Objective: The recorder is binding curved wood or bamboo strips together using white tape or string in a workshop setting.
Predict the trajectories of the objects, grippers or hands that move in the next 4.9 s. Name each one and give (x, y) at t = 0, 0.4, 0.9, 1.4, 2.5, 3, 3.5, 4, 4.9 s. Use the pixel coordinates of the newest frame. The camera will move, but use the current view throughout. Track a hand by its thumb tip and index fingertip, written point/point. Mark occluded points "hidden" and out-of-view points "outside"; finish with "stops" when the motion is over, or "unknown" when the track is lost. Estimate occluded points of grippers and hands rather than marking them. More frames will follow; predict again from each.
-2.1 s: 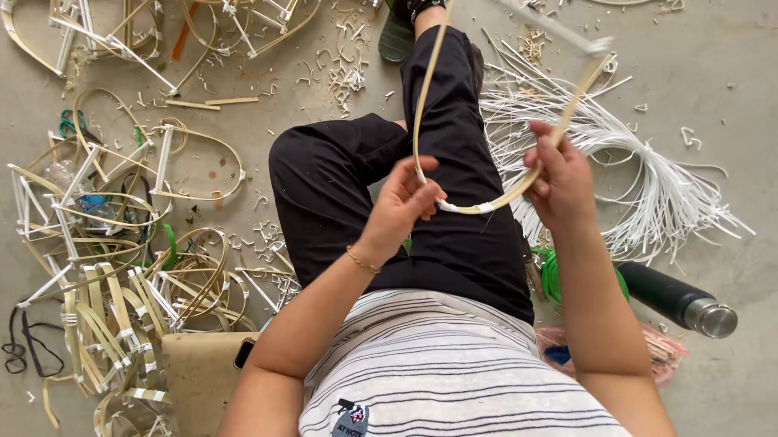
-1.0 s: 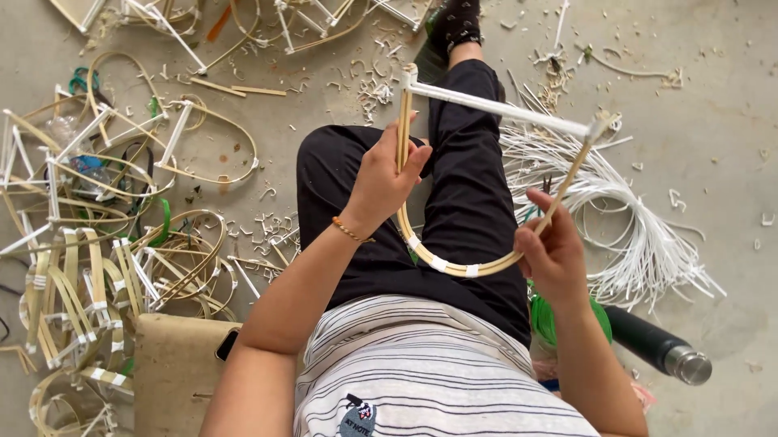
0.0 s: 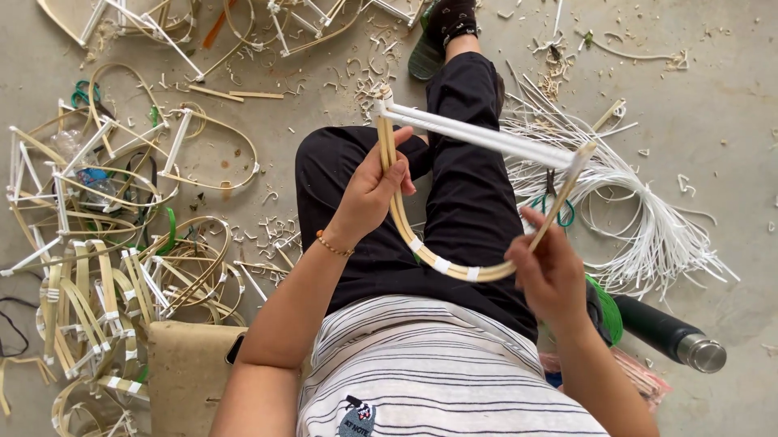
U-shaped bamboo frame with white crossbar: (477, 188) (561, 193) (531, 208) hidden hidden hidden hidden hidden hidden
U-shaped bamboo frame with white crossbar: (213, 151) (213, 151) (213, 151) (213, 151) (212, 161) (275, 164) (461, 265) (529, 367) (527, 340)
left hand: (404, 164)/(413, 135) (463, 261)/(478, 212) (459, 276)/(472, 234) (256, 20)/(250, 13) (290, 187)/(282, 182) (313, 160)/(315, 152) (430, 277)/(420, 224) (434, 238)/(437, 206) (540, 360)/(529, 344)
right hand: (518, 247)/(527, 211) (559, 222)/(554, 189) (536, 226)/(534, 197) (529, 212)/(523, 190) (557, 263)/(553, 281) (540, 237)/(529, 245) (561, 227)/(560, 193) (566, 360)/(588, 307) (554, 351)/(546, 370)

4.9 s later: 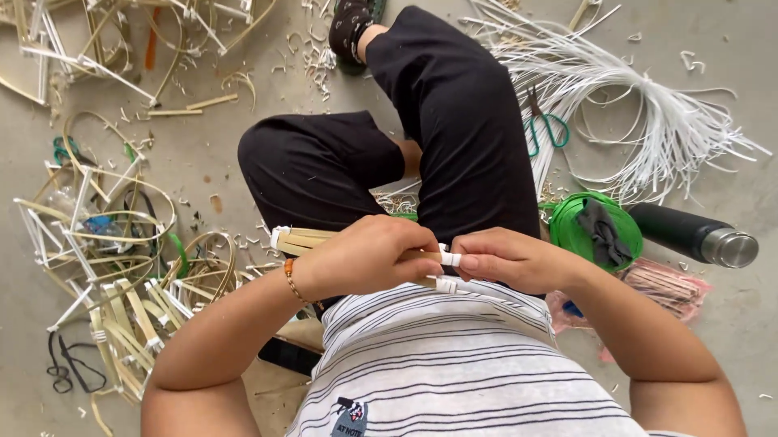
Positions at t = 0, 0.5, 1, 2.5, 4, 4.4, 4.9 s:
U-shaped bamboo frame with white crossbar: (389, 257) (385, 248) (345, 230) (333, 267) (391, 294) (396, 293) (384, 284)
red-handled pruning shears: hidden hidden (525, 192) (610, 249) (486, 212) (493, 207) (492, 188)
left hand: (436, 271)/(432, 259) (437, 269)/(436, 252) (396, 202)/(418, 176) (400, 179)/(412, 153) (434, 192)/(444, 184) (436, 190)/(445, 184) (436, 178)/(447, 164)
right hand: (460, 258)/(469, 278) (450, 260)/(451, 269) (533, 179)/(540, 172) (608, 280)/(598, 263) (500, 250)/(487, 206) (499, 255)/(489, 213) (503, 201)/(507, 190)

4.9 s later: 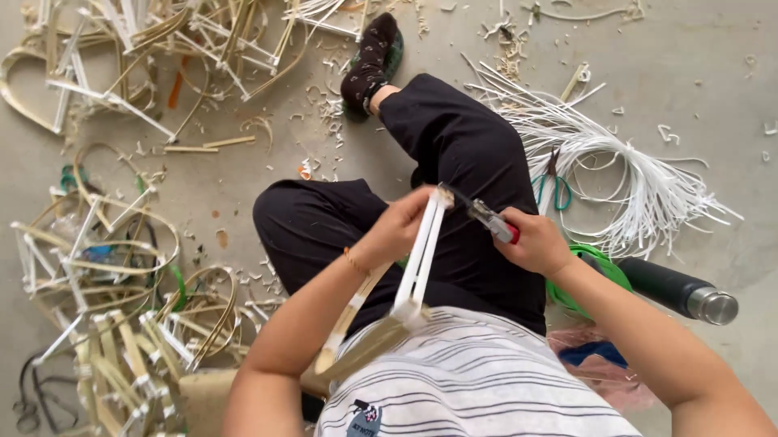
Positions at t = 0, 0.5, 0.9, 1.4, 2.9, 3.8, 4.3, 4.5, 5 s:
U-shaped bamboo frame with white crossbar: (383, 297) (342, 181) (435, 174) (461, 166) (472, 189) (472, 136) (503, 158) (516, 181) (490, 134)
dark gray cloth: (594, 270) (594, 270) (594, 270) (594, 270) (467, 150) (467, 227) (453, 183) (450, 189) (465, 139)
left hand: (439, 200)/(450, 188) (334, 91)/(354, 81) (337, 83)/(342, 68) (405, 202)/(416, 185) (432, 240)/(445, 218) (440, 222)/(447, 221) (442, 224)/(450, 209) stops
right hand: (496, 230)/(501, 220) (540, 270)/(544, 277) (457, 258)/(449, 227) (548, 223)/(550, 209) (475, 161)/(484, 159) (447, 224)/(452, 218) (446, 200)/(453, 184) (445, 198)/(453, 179) (459, 173)/(471, 154)

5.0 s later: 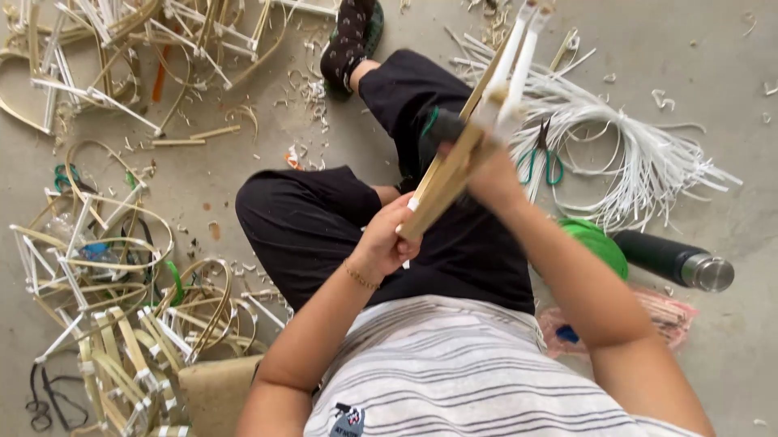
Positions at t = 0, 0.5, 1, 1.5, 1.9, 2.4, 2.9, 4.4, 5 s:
U-shaped bamboo frame with white crossbar: (468, 127) (451, 146) (421, 131) (433, 156) (460, 146) (469, 167) (397, 172) (364, 231) (358, 217)
dark gray cloth: (442, 134) (429, 165) (433, 167) (465, 136) (448, 175) (591, 255) hidden (593, 268) (593, 268)
left hand: (417, 221)/(430, 202) (410, 224)/(413, 226) (417, 227)/(424, 217) (424, 237)/(436, 225) (430, 225)/(434, 214) (373, 165)/(373, 137) (302, 158)/(329, 157) (255, 262)/(276, 267) (289, 240)/(289, 264)
right hand: (440, 169)/(453, 148) (435, 181)/(437, 167) (427, 176)/(437, 152) (449, 133)/(451, 120) (442, 178)/(449, 150) (586, 244)/(606, 230) (429, 211)/(432, 196) (455, 169)/(453, 180) (407, 156)/(447, 172)

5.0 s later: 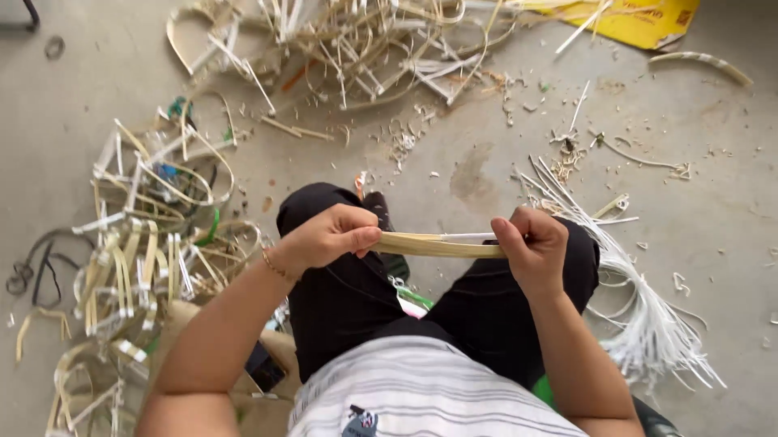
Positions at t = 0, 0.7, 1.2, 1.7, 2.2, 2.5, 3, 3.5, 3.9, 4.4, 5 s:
U-shaped bamboo frame with white crossbar: (435, 244) (437, 240) (429, 239) (440, 237) (420, 231) (426, 235) (420, 230) (402, 232) (416, 234) (462, 242) (458, 245)
white binding strip: hidden hidden hidden hidden hidden hidden hidden (538, 252) (543, 210) (542, 171) (482, 172)
left hand: (376, 231)/(357, 250) (390, 206)/(368, 215) (411, 226)/(392, 239) (418, 226)/(399, 241) (406, 185)/(412, 224) (421, 218)/(413, 237) (372, 192)/(380, 199) (373, 183)/(377, 196) (379, 183)/(384, 197) (425, 179)/(445, 197) (455, 211)/(455, 222)
right hand: (497, 220)/(517, 247) (493, 264)/(489, 271) (433, 263)/(436, 241) (468, 240)/(478, 248) (446, 242)/(445, 225) (443, 245)/(448, 227) (516, 236)/(529, 214) (533, 257)/(534, 255) (540, 227)/(546, 224) (501, 192)/(495, 185) (476, 205)/(465, 193)

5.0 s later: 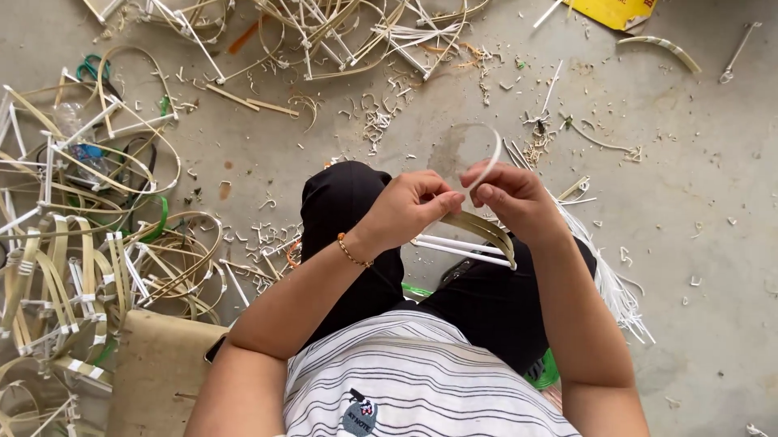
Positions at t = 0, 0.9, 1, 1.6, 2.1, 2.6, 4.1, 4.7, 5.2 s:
U-shaped bamboo frame with white crossbar: (459, 237) (450, 230) (450, 231) (449, 229) (475, 242) (476, 241) (466, 235) (475, 239) (467, 233)
white binding strip: (489, 152) (487, 348) (481, 339) (481, 334) (481, 177) (457, 230) (457, 235) (491, 166) (457, 229)
left hand: (457, 198)/(454, 209) (443, 209)/(436, 221) (443, 211)/(434, 223) (442, 214)/(452, 211) (446, 225)/(461, 222) (452, 242)/(467, 224) (448, 231)/(455, 215) (454, 250)/(462, 218) (449, 234)/(460, 218)
right hand: (480, 190)/(465, 175) (446, 248)/(453, 253) (445, 244)/(451, 251) (445, 236)/(456, 236) (470, 190)/(484, 201) (456, 224)/(453, 227) (468, 257)/(459, 250) (470, 195)/(470, 205) (468, 261)/(456, 254)

